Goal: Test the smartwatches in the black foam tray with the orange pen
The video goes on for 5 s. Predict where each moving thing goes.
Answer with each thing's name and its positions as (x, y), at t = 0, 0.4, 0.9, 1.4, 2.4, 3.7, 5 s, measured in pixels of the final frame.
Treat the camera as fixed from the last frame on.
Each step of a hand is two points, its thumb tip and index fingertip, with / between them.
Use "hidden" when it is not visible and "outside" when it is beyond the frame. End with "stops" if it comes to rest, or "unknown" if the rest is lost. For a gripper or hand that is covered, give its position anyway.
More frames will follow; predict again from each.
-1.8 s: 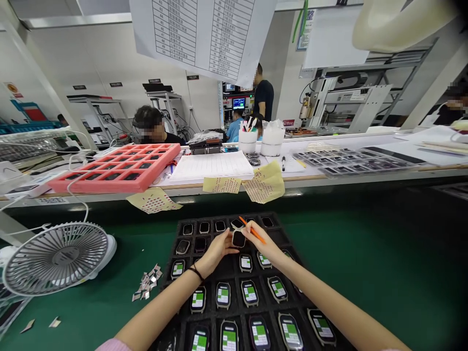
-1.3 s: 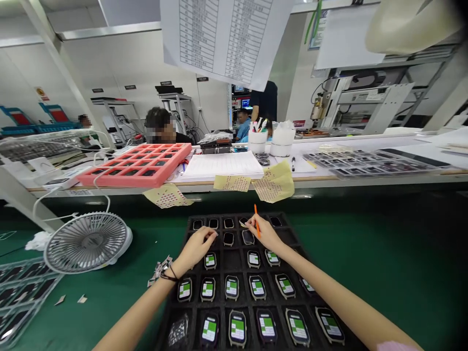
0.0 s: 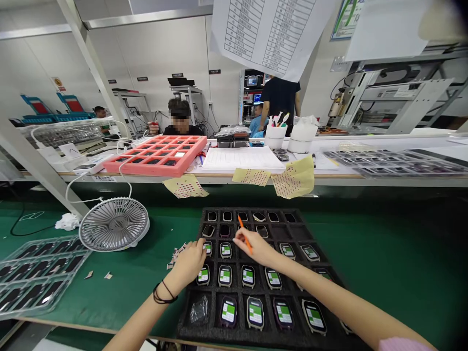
orange pen: (245, 234) (231, 241) (248, 224) (281, 211) (284, 212) stops
silver smartwatch: (207, 249) (210, 247) (216, 225) (253, 219) stops
silver smartwatch: (225, 250) (224, 250) (237, 231) (271, 219) (273, 220) (272, 219) (275, 222)
left hand: (204, 250)/(207, 248) (215, 248)/(213, 243) (223, 234)/(221, 219) (256, 209)/(257, 211) (259, 212)/(259, 212) stops
right hand: (237, 239)/(238, 242) (225, 242)/(221, 241) (237, 223)/(235, 226) (272, 219)/(269, 213) (275, 216)/(270, 215) (273, 220)/(269, 213) (276, 215)/(272, 215)

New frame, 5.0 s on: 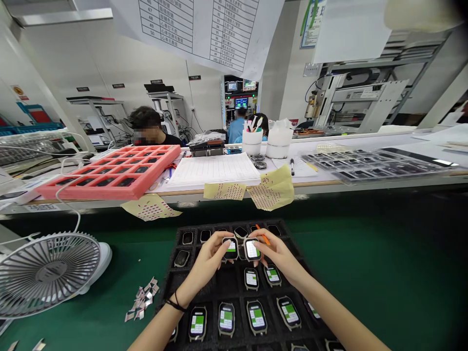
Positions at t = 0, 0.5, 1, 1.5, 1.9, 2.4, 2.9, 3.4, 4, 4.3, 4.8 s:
left hand: (232, 240)/(234, 237) (232, 240)/(234, 238) (232, 240)/(233, 234) (234, 243)/(234, 237) (238, 250)/(235, 238) (231, 241)/(233, 235) (236, 246)/(234, 242) (233, 244)/(231, 228) (232, 241)/(232, 233) (228, 237)/(232, 233) (226, 236)/(231, 235)
right hand: (252, 242)/(249, 239) (252, 240)/(252, 242) (250, 245)/(250, 239) (249, 247)/(250, 241) (248, 253)/(250, 243) (251, 243)/(248, 240) (248, 248)/(252, 245) (252, 242)/(247, 237) stops

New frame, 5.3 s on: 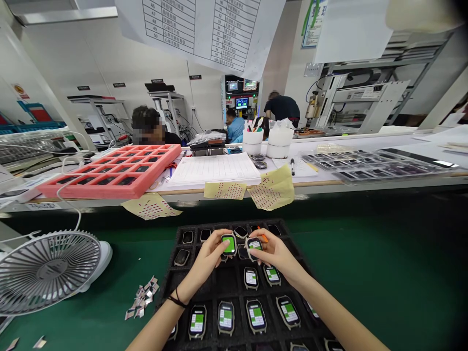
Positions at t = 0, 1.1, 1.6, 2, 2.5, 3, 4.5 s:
orange pen: (263, 237) (258, 248) (259, 269) (253, 255) (294, 261) (301, 265) (270, 261)
silver smartwatch: (228, 245) (242, 267) (246, 277) (241, 274) (236, 265) (236, 265) (242, 263)
silver smartwatch: (254, 248) (249, 263) (254, 274) (251, 272) (245, 263) (246, 263) (252, 257)
left hand: (231, 240)/(233, 234) (245, 274)/(249, 252) (252, 286)/(255, 256) (247, 281)/(256, 256) (243, 275)/(247, 249) (243, 276)/(245, 247) (248, 273)/(247, 244)
right hand: (249, 250)/(250, 240) (248, 263)/(241, 244) (251, 271)/(240, 257) (247, 278)/(237, 255) (307, 247)/(279, 255) (307, 260)/(281, 265) (245, 269)/(265, 263)

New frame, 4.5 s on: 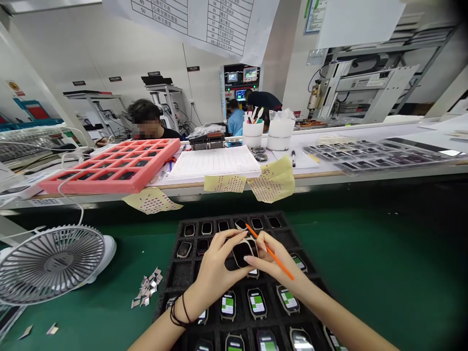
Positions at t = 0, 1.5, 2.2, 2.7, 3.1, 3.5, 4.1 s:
orange pen: (270, 252) (303, 231) (283, 254) (276, 260) (287, 234) (268, 230) (271, 232)
silver smartwatch: (243, 253) (265, 239) (266, 242) (266, 242) hidden hidden hidden
silver smartwatch: (252, 248) (284, 229) (288, 242) (288, 242) hidden hidden hidden
silver smartwatch: (253, 272) (253, 272) (253, 272) (254, 270) (239, 235) (231, 237) (234, 238)
silver smartwatch: (273, 266) (273, 266) (273, 266) (272, 267) (270, 240) (251, 234) (253, 238)
left hand: (248, 263)/(248, 236) (269, 249)/(270, 231) (253, 264)/(251, 256) (261, 289)/(259, 263) (244, 246)/(241, 225) (232, 229)/(237, 225) (239, 237)/(239, 228)
right hand: (245, 259)/(265, 254) (286, 224)/(300, 233) (274, 252)/(277, 256) (265, 255)/(264, 261) (271, 230)/(263, 231) (254, 236)/(249, 226) (256, 235)/(250, 229)

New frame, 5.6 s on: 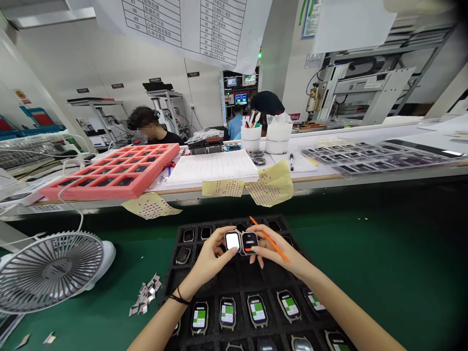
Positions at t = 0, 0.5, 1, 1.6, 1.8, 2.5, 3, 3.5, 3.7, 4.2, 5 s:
left hand: (237, 247)/(236, 230) (231, 236)/(232, 238) (236, 243)/(236, 231) (237, 244)/(236, 227) (236, 242)/(234, 232) (234, 241)/(234, 226) (232, 238)/(233, 229) (233, 239)/(234, 225) (234, 242)/(235, 224) (228, 233)/(231, 229) (231, 237)/(232, 230)
right hand: (252, 247)/(248, 234) (252, 243)/(248, 238) (253, 241)/(249, 236) (257, 235)/(252, 232) (257, 237)/(252, 232) (255, 244)/(250, 232) (255, 243)/(249, 233) (256, 236)/(253, 231) (259, 231)/(254, 231) (251, 248)/(248, 235) (254, 239)/(251, 235)

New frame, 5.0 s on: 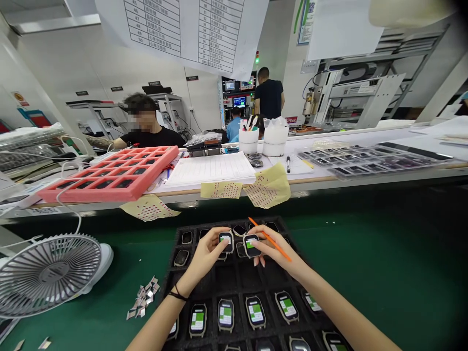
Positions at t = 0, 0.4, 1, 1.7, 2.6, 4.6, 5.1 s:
silver smartwatch: (252, 246) (250, 244) (258, 245) (261, 241) (252, 237) hidden hidden

